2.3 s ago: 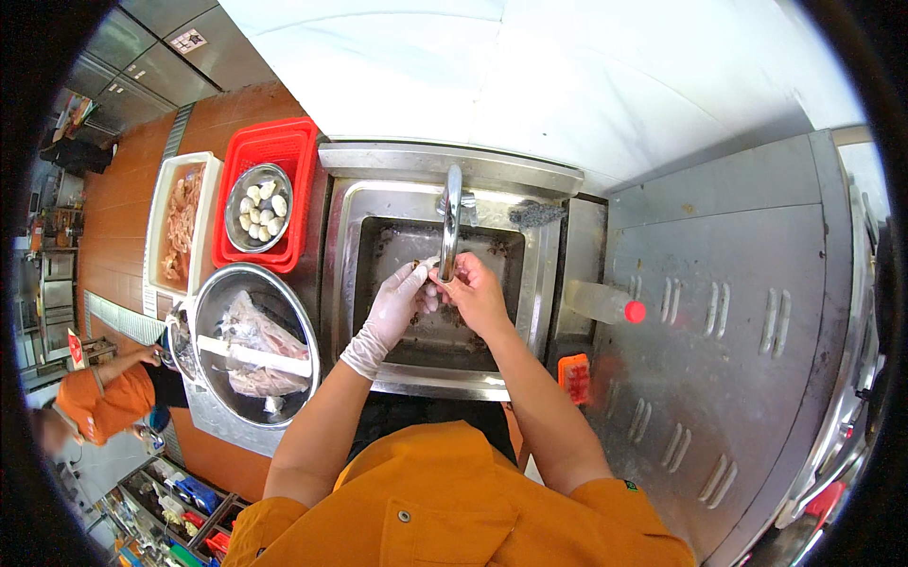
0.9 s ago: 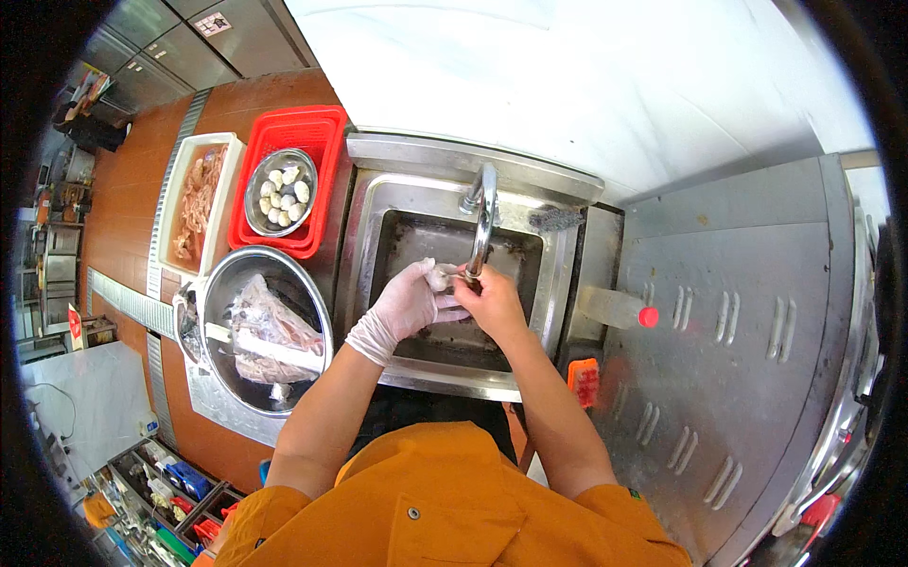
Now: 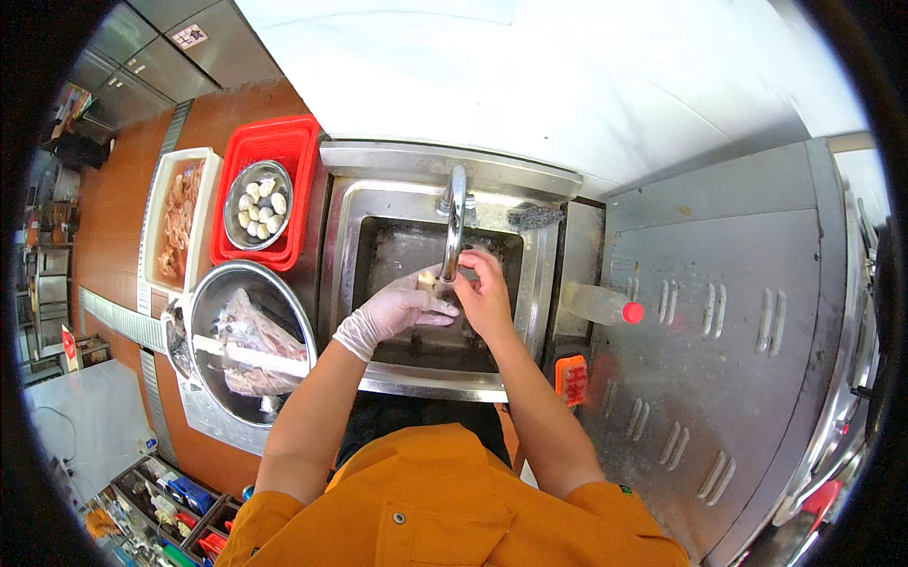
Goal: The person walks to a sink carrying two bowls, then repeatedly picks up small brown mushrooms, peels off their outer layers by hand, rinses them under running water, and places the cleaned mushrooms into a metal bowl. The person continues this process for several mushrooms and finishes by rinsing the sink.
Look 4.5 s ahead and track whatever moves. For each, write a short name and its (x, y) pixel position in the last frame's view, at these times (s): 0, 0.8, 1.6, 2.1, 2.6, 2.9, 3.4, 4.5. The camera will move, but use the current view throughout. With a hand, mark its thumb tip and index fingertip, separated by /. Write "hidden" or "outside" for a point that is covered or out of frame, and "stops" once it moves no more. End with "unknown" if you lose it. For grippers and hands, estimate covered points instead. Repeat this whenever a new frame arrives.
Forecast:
small pale mushroom: (428, 281) (433, 282) (376, 291) (373, 334) (229, 234) (243, 212) hidden hidden
left hand: (442, 300)/(458, 274) (443, 299)/(458, 271) (376, 306)/(377, 292) (369, 349)/(373, 329) (247, 238)/(246, 226) (253, 225)/(239, 203) (392, 276)/(385, 252) (439, 303)/(436, 308)
right hand: (452, 272)/(457, 268) (449, 285)/(458, 282) (443, 313)/(445, 295) (431, 301)/(428, 291) (427, 299)/(422, 299) (430, 300)/(424, 293) (452, 298)/(453, 286) (456, 310)/(461, 301)

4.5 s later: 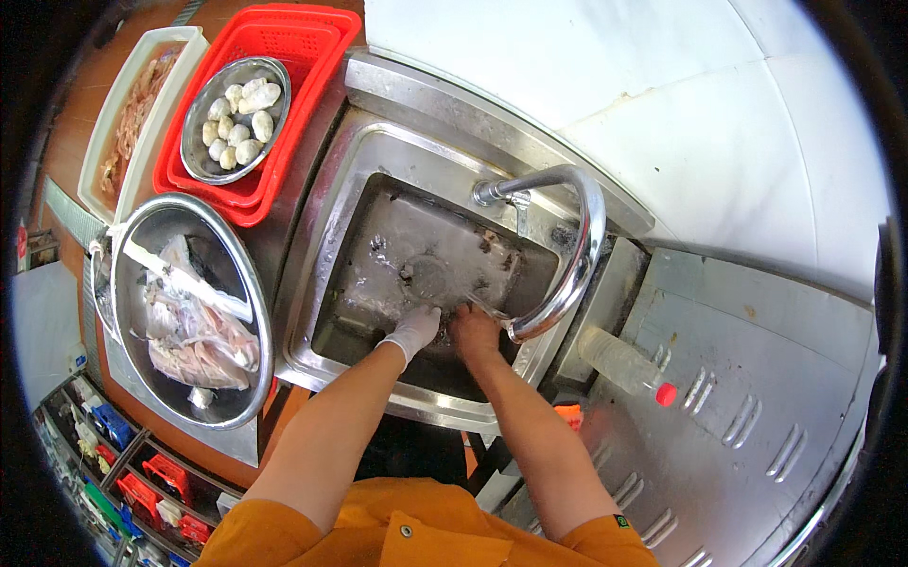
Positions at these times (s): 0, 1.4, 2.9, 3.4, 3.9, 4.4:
clump of dark brown mushroom peels: hidden (414, 358) (381, 312) (371, 338) (424, 377) hidden
left hand: (438, 310)/(429, 310) (411, 372)/(413, 361) (374, 284)/(386, 278) (365, 310)/(375, 302) (425, 357)/(434, 353) (482, 483)/(494, 495)
right hand: (452, 319)/(458, 308) (440, 304)/(442, 300) (464, 259)/(463, 250) (435, 341)/(445, 333) (493, 386)/(484, 374) (474, 532)/(484, 512)

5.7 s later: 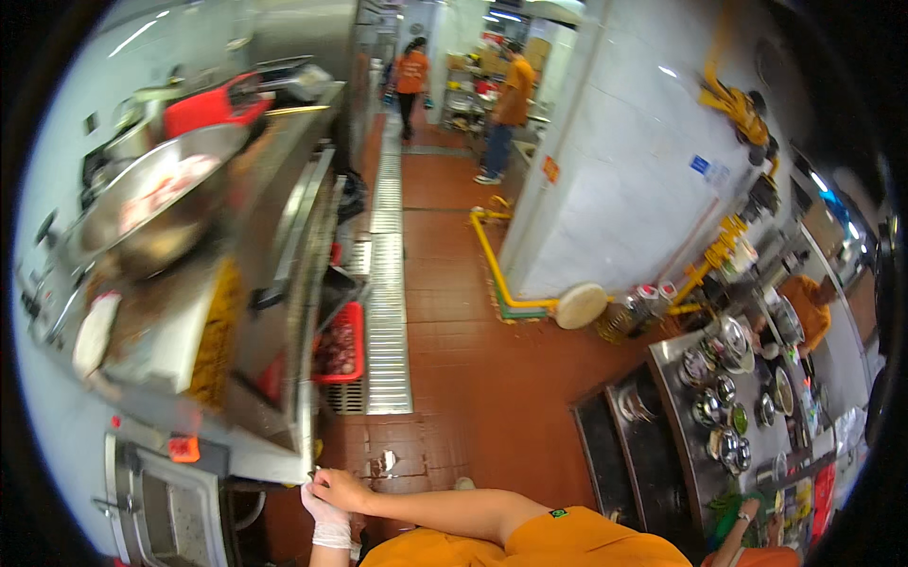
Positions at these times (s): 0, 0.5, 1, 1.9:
clump of dark brown mushroom peels: (315, 475) (476, 272) (458, 186) (398, 132)
left hand: (303, 476)/(315, 476) (467, 278)/(476, 283) (449, 187)/(455, 188) (391, 133)/(394, 132)
right hand: (310, 487)/(320, 487) (477, 276)/(480, 279) (462, 174)/(460, 183) (397, 126)/(398, 132)

